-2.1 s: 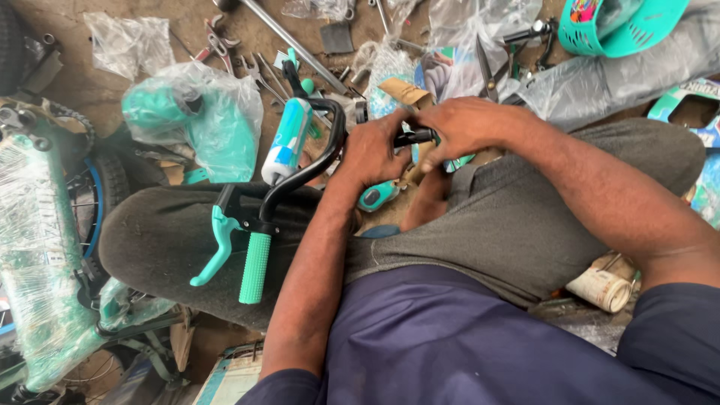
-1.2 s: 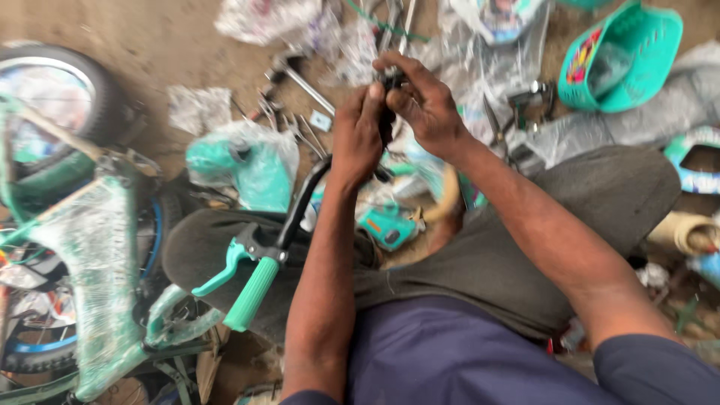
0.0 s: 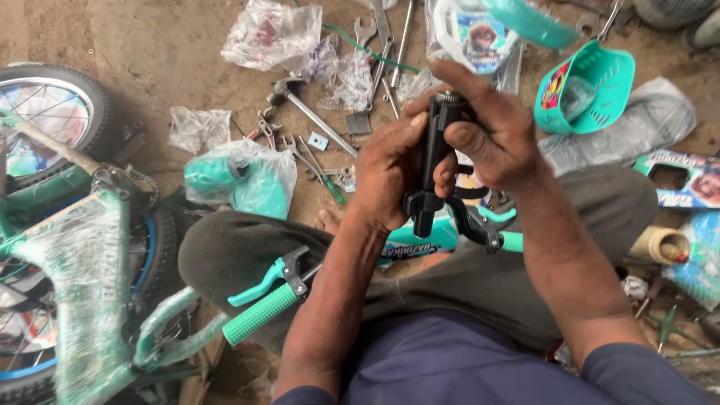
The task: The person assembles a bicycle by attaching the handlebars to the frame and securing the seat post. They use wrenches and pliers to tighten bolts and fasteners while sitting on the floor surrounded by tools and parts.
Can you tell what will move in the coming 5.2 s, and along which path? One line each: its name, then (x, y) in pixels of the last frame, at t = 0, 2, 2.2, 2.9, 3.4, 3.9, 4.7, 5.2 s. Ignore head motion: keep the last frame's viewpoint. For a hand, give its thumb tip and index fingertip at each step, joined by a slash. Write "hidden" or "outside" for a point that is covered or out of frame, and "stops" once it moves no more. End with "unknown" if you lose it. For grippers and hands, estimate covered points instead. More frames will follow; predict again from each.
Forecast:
black handlebar with teal grips: (411, 219) (338, 155) (320, 193) (313, 203) (338, 218) (371, 246) (366, 235) (369, 236)
steel open-end wrench: hidden hidden hidden hidden (431, 189) (394, 197) (367, 157) hidden
bubble-wrapped teal and blue part: (423, 184) (423, 184) (423, 184) (398, 149) (409, 184) stops
left hand: (413, 112)/(447, 134) (309, 63)/(316, 81) (303, 83)/(318, 102) (249, 136)/(280, 130) (261, 153)/(291, 137) (320, 155)/(372, 146) (324, 154)/(361, 144) (329, 159)/(354, 156)
right hand: (456, 136)/(442, 71) (378, 206)/(373, 204) (372, 195)/(368, 193) (374, 180)/(377, 172) (426, 167)/(428, 159) (430, 186)/(425, 173) (390, 171)/(396, 157) (383, 153)/(391, 150)

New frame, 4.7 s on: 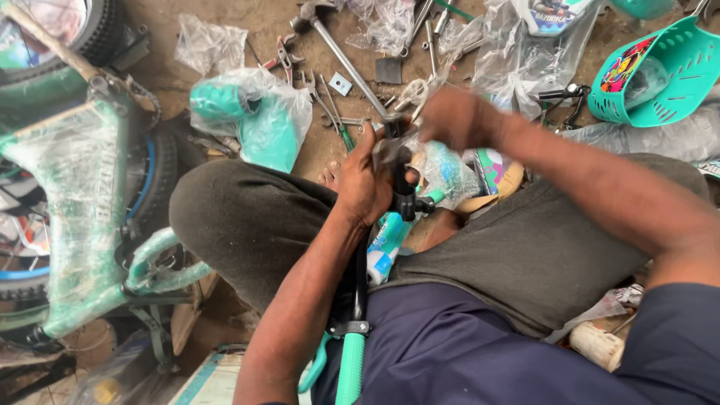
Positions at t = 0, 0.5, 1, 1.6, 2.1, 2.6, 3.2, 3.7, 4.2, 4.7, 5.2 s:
black handlebar with teal grips: (388, 223) (390, 222) (387, 223) (392, 224) (397, 230) (398, 231) (399, 228) (399, 226) (393, 225) (399, 245) (397, 239)
steel open-end wrench: (407, 135) hidden hidden (446, 82) (437, 71) (477, 50) (487, 37) (514, 36) hidden hidden hidden
left hand: (363, 124)/(407, 121) (367, 129)/(394, 131) (371, 131)/(392, 135) (387, 156)/(403, 146) (387, 157)/(403, 137) (348, 140)/(394, 137) (349, 144)/(391, 140) (355, 144)/(396, 143) (366, 143)/(387, 140) (428, 221)/(404, 150) (432, 219)/(405, 158)
right hand: (429, 157)/(440, 143) (425, 133)/(434, 131) (469, 80)/(451, 73) (447, 127)/(434, 117) (455, 111)/(448, 99) (480, 90)/(461, 100) (470, 120)/(460, 133) (459, 120)/(441, 103) (463, 113)/(456, 95) (412, 150)/(419, 149) (434, 205)/(425, 163)

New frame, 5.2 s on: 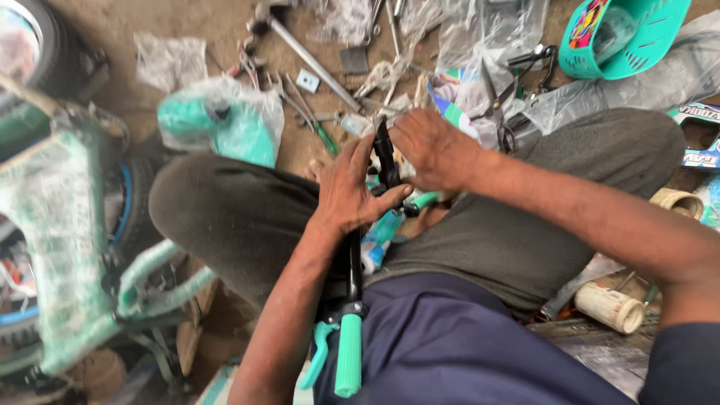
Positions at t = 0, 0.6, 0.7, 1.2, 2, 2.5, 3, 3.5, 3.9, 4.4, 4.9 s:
black handlebar with teal grips: (379, 219) (374, 213) (378, 217) (378, 211) (375, 212) (377, 218) (376, 221) (381, 209) (383, 213) (391, 201) (423, 136)
left hand: (409, 193)/(373, 137) (367, 166)/(371, 164) (367, 169)/(371, 169) (367, 182)/(358, 151) (375, 173)/(357, 152) (395, 187)/(378, 153) (386, 181)/(375, 167) (380, 177)/(381, 152) (380, 176)/(382, 156) (357, 149)/(360, 139) (407, 88)/(422, 106)
right hand: (411, 181)/(394, 140) (406, 173)/(404, 166) (406, 178)/(400, 163) (387, 175)/(374, 142) (383, 174)/(361, 145) (400, 204)/(391, 139) (399, 206)/(396, 170) (400, 182)/(388, 145) (401, 185)/(399, 153) (389, 169)/(394, 137) (483, 45)/(444, 36)

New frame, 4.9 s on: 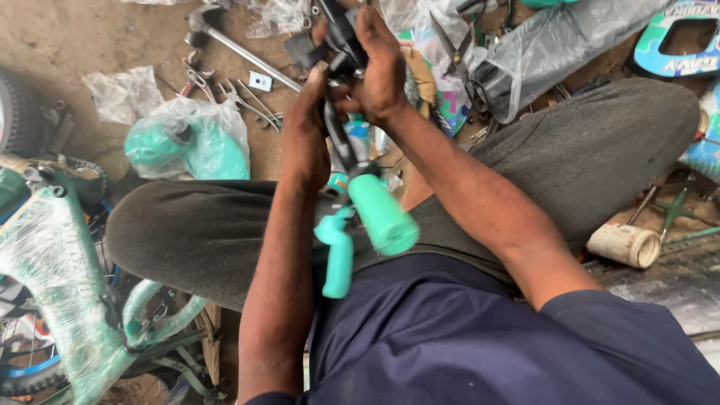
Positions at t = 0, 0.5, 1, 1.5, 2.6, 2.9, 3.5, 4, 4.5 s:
black handlebar with teal grips: (347, 124) (282, 95) (287, 79) (293, 46) stops
teal bottle in clear plastic bag: (338, 183) (338, 183) (359, 181) (357, 63) (449, 89) (448, 79) (348, 103) (341, 115) (438, 126)
curled brown cardboard strip: (420, 79) (420, 79) (420, 79) outside (382, 1) stops
left hand: (314, 80)/(340, 92) (298, 68)/(278, 76) (316, 102)/(310, 97) (356, 56)/(356, 56) (392, 114)/(395, 122) (378, 155)/(366, 146) (310, 63)/(312, 76) (311, 63)/(309, 77) (408, 143)/(395, 125)
right hand: (371, 12)/(333, 15) (344, 147)/(339, 139) (362, 159)/(363, 155) (380, 61)/(384, 19) (409, 104)/(408, 80) (407, 116)/(400, 74) (357, 152)/(334, 99) (367, 111)/(359, 134) (421, 76)/(414, 124)

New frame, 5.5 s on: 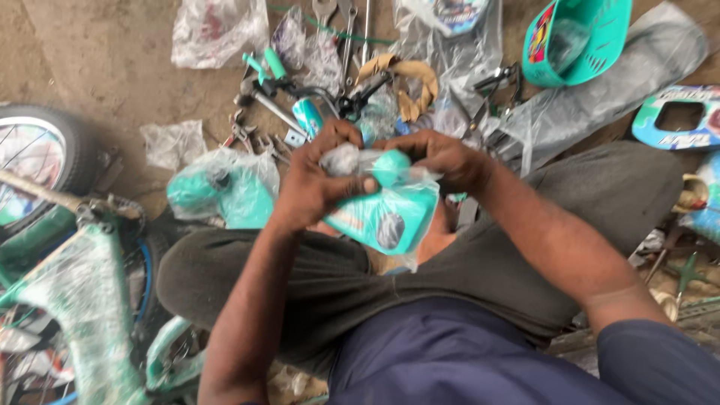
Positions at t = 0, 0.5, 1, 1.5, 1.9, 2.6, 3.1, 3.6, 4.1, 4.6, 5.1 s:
black handlebar with teal grips: (318, 108) (318, 108) (318, 108) (318, 108) (318, 108) (311, 120) (214, 86) (218, 113) (217, 113) (224, 119) (231, 121)
teal bottle in clear plastic bag: (385, 211) (383, 189) (396, 199) (397, 174) (581, 94) (659, 115) stops
small teal cap: (390, 168) (385, 165) (347, 78) (347, 78) (347, 78) (347, 78) (347, 78) (347, 89) (347, 95) (349, 60) (351, 80)
left hand: (380, 187)/(367, 157) (384, 183)/(366, 166) (392, 187)/(389, 188) (383, 158)/(376, 149) (305, 83)/(304, 88) (301, 120)/(301, 128) (254, 94)/(273, 88) (259, 107)/(268, 109) (266, 101)/(265, 95) (276, 97)/(277, 93) (292, 100)/(299, 100)
right hand: (416, 169)/(385, 161) (384, 174)/(392, 164) (389, 177)/(403, 173) (399, 167)/(392, 135) (565, 99)/(575, 102) (362, 67)/(366, 69) (321, 57)/(308, 59) (331, 144)/(331, 140) (351, 82)/(345, 93) (346, 76)/(349, 47) (346, 98)/(346, 69)

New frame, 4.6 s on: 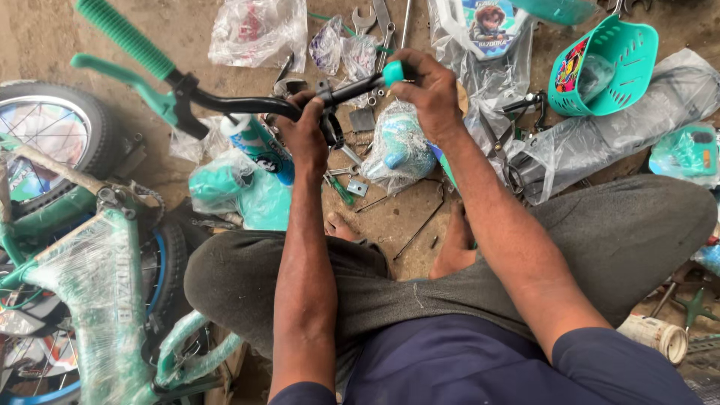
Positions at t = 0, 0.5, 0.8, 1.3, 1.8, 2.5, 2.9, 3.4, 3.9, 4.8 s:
black handlebar with teal grips: (281, 121) (291, 123) (301, 128) (339, 142) (431, 117) (434, 144) (403, 177) (404, 175) (410, 168) (419, 171)
small teal cap: (394, 74) (396, 94) (380, 119) (328, 73) (364, 73) (352, 114) (352, 157) (352, 156) (357, 156) (365, 159)
left hand: (317, 103)/(317, 99) (332, 108)/(338, 108) (352, 112)/(352, 111) (299, 116)/(335, 104) (374, 140)/(380, 143) (314, 86)/(333, 85) (313, 131)/(330, 131) (306, 133)/(331, 128) (311, 136)/(335, 130) (309, 134)/(342, 135)
right hand: (391, 89)/(396, 62) (389, 110)/(395, 82) (387, 140)/(388, 97) (373, 200)/(378, 192) (465, 107)/(432, 96) (503, 110)/(481, 91) (430, 174)/(415, 173) (389, 172)/(388, 171) (399, 181)/(395, 182) (408, 174)/(401, 178)

